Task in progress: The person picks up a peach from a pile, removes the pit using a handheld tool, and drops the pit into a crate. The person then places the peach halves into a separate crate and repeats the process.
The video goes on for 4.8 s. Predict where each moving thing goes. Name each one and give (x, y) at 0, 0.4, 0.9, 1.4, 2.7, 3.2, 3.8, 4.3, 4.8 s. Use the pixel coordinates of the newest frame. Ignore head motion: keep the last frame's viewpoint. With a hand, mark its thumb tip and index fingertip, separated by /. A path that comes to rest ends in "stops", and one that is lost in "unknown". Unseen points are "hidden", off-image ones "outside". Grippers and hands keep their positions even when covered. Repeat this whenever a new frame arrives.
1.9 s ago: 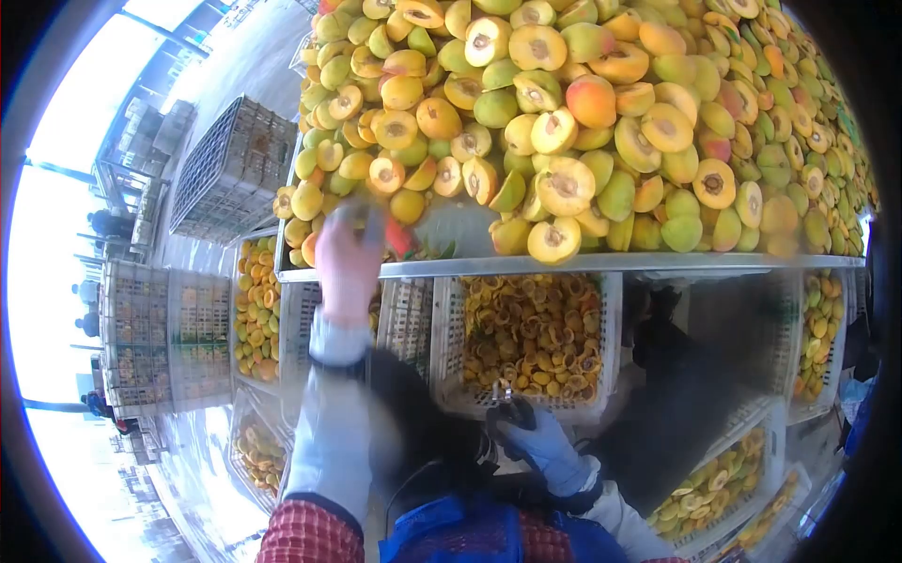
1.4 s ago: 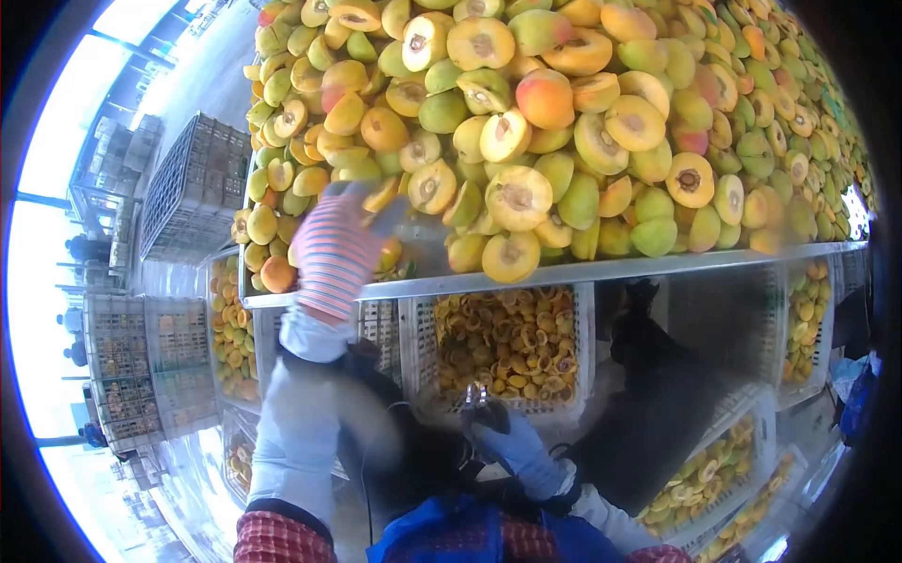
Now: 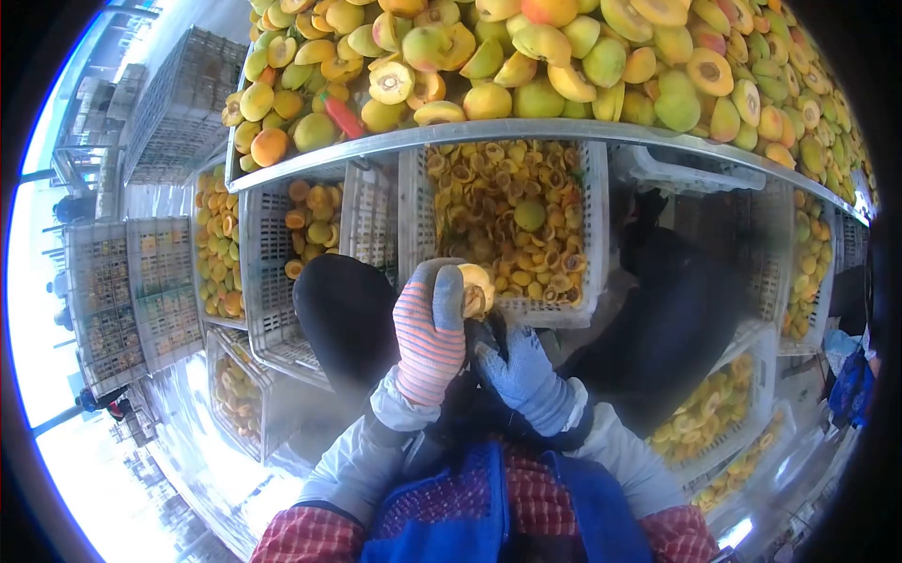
metal pitting tool: (476, 318) (477, 319) (476, 331) (484, 329) (488, 319) (568, 267) (514, 273) (475, 315) (472, 339)
yellow peach half: (472, 290) (474, 292) (472, 300) (481, 305) (279, 266) hidden hidden hidden hidden
green-skinned peach half: (530, 214) (530, 214) (530, 214) (530, 214) (530, 214) (511, 236) (485, 265) (464, 290) (471, 304)
peach pit: hidden hidden hidden hidden (480, 302) (571, 253) (522, 257) hidden hidden
left hand: (450, 272)/(461, 270) (449, 272)/(461, 268) (465, 280)/(474, 274) (473, 284)/(487, 279) (275, 267)/(246, 264) (549, 227)/(546, 202) (461, 235)/(489, 235) (446, 275)/(462, 262) (466, 285)/(484, 283)
right hand: (468, 345)/(481, 305) (473, 347)/(487, 302) (485, 344)/(466, 337) (492, 334)/(467, 371) (496, 313)/(480, 351) (569, 271)/(539, 289) (524, 284)/(501, 290) (470, 341)/(471, 322) (480, 351)/(466, 346)

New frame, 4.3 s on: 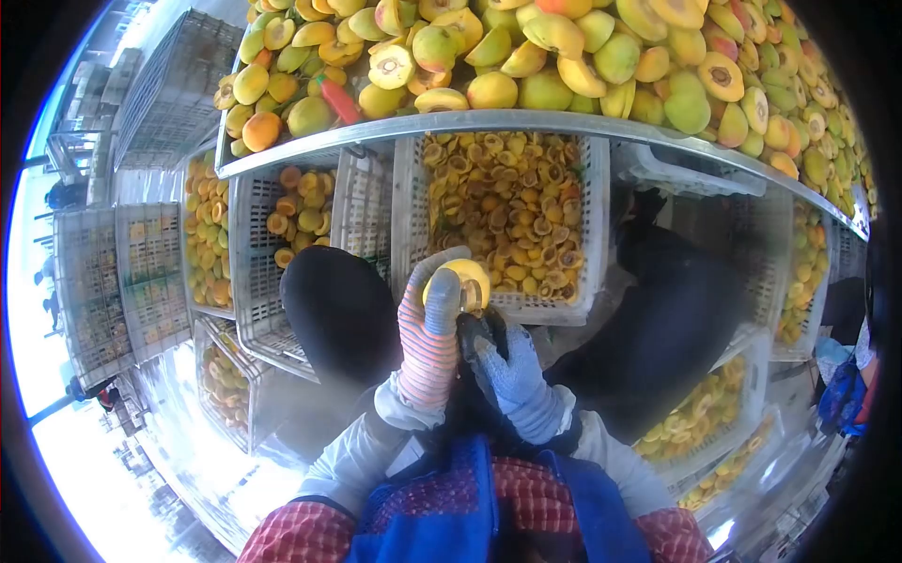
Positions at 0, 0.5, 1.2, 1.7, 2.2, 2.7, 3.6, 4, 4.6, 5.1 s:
metal pitting tool: (472, 312) (470, 337) (472, 350) (463, 350) (540, 340) (489, 296) (526, 262) (518, 231) (524, 293) (537, 255)
green-skinned peach half: (462, 286) (468, 301) (469, 313) (458, 314) (478, 310) (236, 261) hidden hidden hidden hidden
left hand: (445, 271)/(461, 257) (467, 283)/(484, 280) (472, 305)/(488, 295) (462, 307)/(476, 300) (454, 274)/(481, 285) (245, 258)/(236, 260) (457, 215)/(479, 211) (448, 174)/(470, 176) (464, 247)/(468, 248) (466, 200)/(471, 199)
right hand: (467, 340)/(468, 319) (478, 350)/(463, 344) (483, 344)/(476, 391) (471, 348)/(464, 392) (550, 328)/(530, 380) (486, 312)/(471, 331) (510, 258)/(511, 252) (506, 221)/(505, 214) (512, 301)/(503, 303) (528, 276)/(528, 264)

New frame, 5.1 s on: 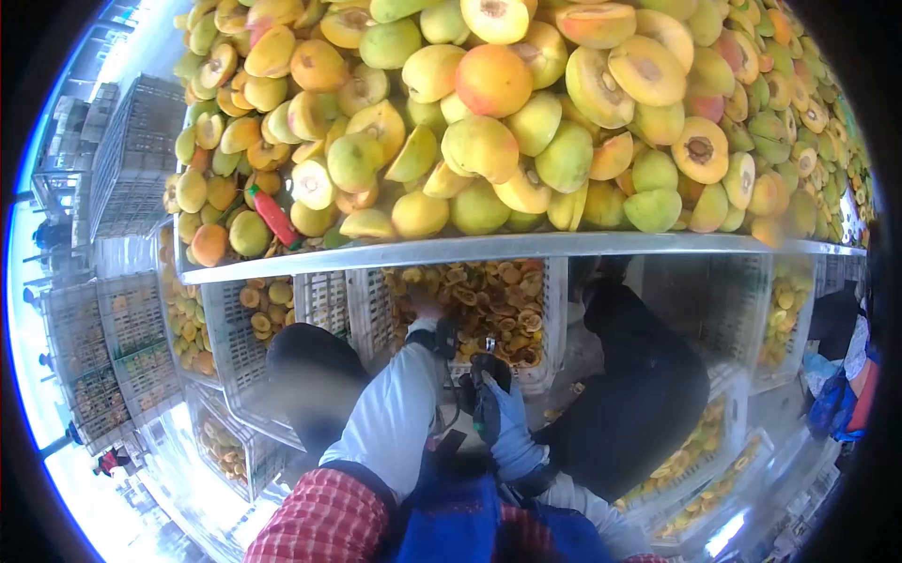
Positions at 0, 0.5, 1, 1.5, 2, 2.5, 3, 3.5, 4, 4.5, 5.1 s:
metal pitting tool: (489, 352) (482, 368) (462, 394) (467, 362) (482, 349) (427, 397) (427, 423) (460, 395) (411, 438) (431, 428) (421, 459)
yellow peach half: (368, 224) (368, 224) (368, 224) (367, 218) (440, 372) (422, 382) (420, 407) (418, 416) (403, 420) (420, 416) (416, 428)
left hand: (422, 283)/(429, 277) (430, 247)/(442, 239) (422, 371)/(421, 356) (375, 227)/(347, 198) (436, 368)/(415, 356) (393, 377)/(415, 366) (395, 403)/(416, 389) (411, 421)/(412, 399) (366, 423)/(394, 401) (400, 416)/(420, 402) (415, 428)/(427, 411)
right hand: (480, 375)/(481, 360) (472, 375)/(470, 365) (464, 411)/(454, 408) (461, 378)/(455, 375) (467, 386)/(464, 360) (437, 427)/(455, 393) (422, 452)/(442, 421) (435, 435)/(449, 405) (408, 467)/(432, 430) (426, 454)/(436, 421) (436, 457)/(421, 487)

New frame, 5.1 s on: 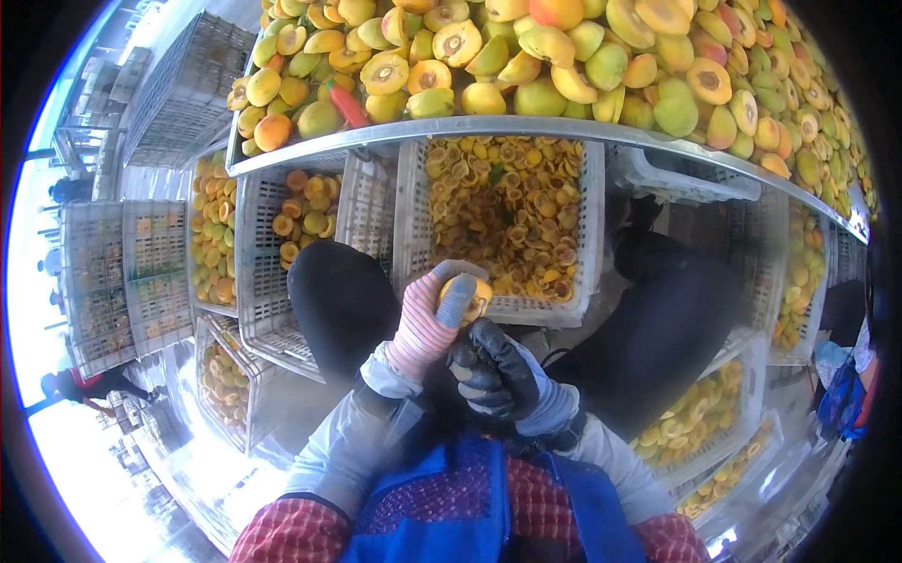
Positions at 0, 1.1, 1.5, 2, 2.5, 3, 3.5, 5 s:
metal pitting tool: (474, 321) (485, 312) (483, 279) (530, 240) (499, 252) (477, 299) (472, 306) (457, 320)
yellow peach half: (467, 297) (420, 287) hidden hidden hidden hidden hidden hidden
green-yellow peach half: (430, 103) (430, 103) (430, 103) (445, 138) (464, 262) (471, 275) (473, 283) (454, 297)
left hand: (473, 279)/(481, 277) (393, 260)/(429, 267) (288, 209)/(274, 199) (474, 159)/(454, 101) (454, 236)/(466, 235) (453, 259)/(457, 247) (463, 255)/(479, 262) (433, 269)/(454, 271)
right hand: (490, 319)/(469, 360) (503, 300)/(485, 331) (494, 288)/(472, 316) (530, 257)/(500, 259) (488, 294)/(498, 271) (467, 331)/(486, 298) (467, 332)/(485, 303) (456, 346)/(482, 316)

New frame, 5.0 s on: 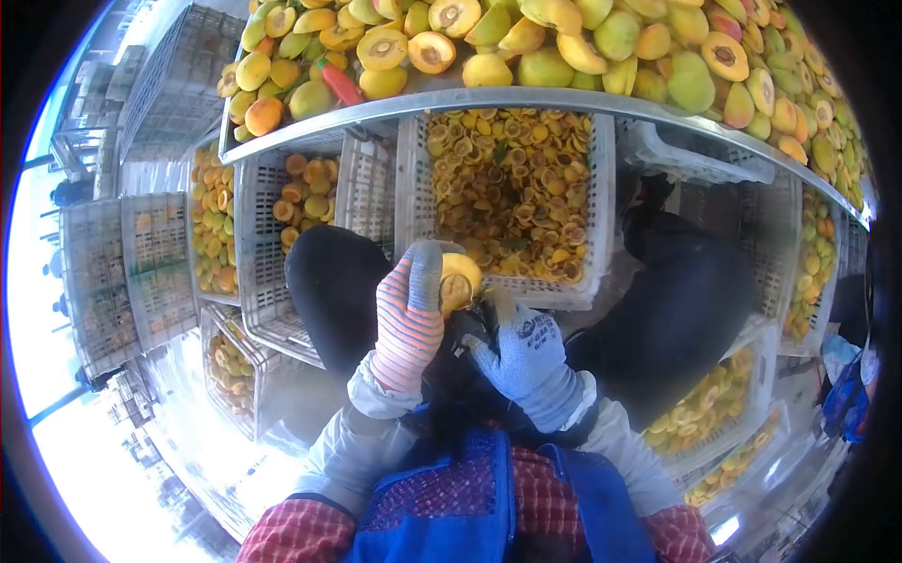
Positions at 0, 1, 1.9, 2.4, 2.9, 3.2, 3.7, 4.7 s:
metal pitting tool: (459, 307) (476, 307) (469, 302) (477, 307) (480, 313) (480, 300) (479, 303) (476, 314)
green-yellow peach half: (457, 281) (472, 277) (465, 276) (473, 282) (477, 284) (475, 272) (473, 275) (480, 285)
left hand: (432, 253)/(456, 254) (448, 247)/(464, 253) (435, 255)/(457, 248) (456, 262)/(465, 259) (468, 259)/(468, 265) (454, 254)/(465, 250) (457, 259)/(464, 256) (471, 258)/(487, 266)
right hand: (459, 335)/(487, 303) (462, 337)/(490, 290) (463, 330)/(491, 290) (467, 339)/(486, 292) (466, 339)/(483, 295) (470, 327)/(491, 289) (467, 329)/(479, 292) (490, 305)/(475, 351)

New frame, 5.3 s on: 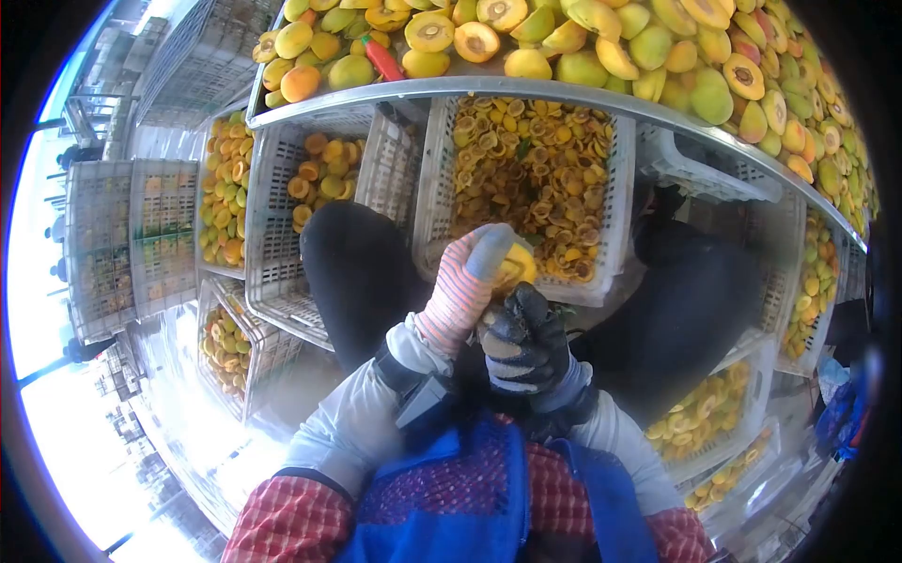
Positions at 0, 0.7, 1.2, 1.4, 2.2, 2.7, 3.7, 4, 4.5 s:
metal pitting tool: (513, 296) (544, 277) (526, 231) (541, 215) (508, 261) (516, 276) (501, 288) (503, 295) (509, 303)
green-yellow peach half: (513, 266) (268, 227) hidden hidden hidden hidden hidden hidden hidden
pale yellow peach half: (428, 31) (428, 31) (442, 25) (490, 138) (511, 231) (522, 243) (502, 261) (505, 262) (509, 272)
left hand: (502, 230)/(524, 254) (264, 231)/(266, 219) (454, 31)/(427, 6) (497, 121)/(491, 104) (489, 206)/(505, 206) (516, 219)/(521, 222) (496, 234)/(506, 240) (508, 239)/(514, 240) (522, 249)/(528, 253)
right hand: (530, 286)/(511, 332) (561, 269)/(533, 311) (539, 246)/(511, 261) (540, 245)/(525, 231) (498, 289)/(520, 255) (504, 305)/(514, 274) (490, 320)/(492, 288) (507, 311)/(488, 306) (523, 292)/(514, 332)

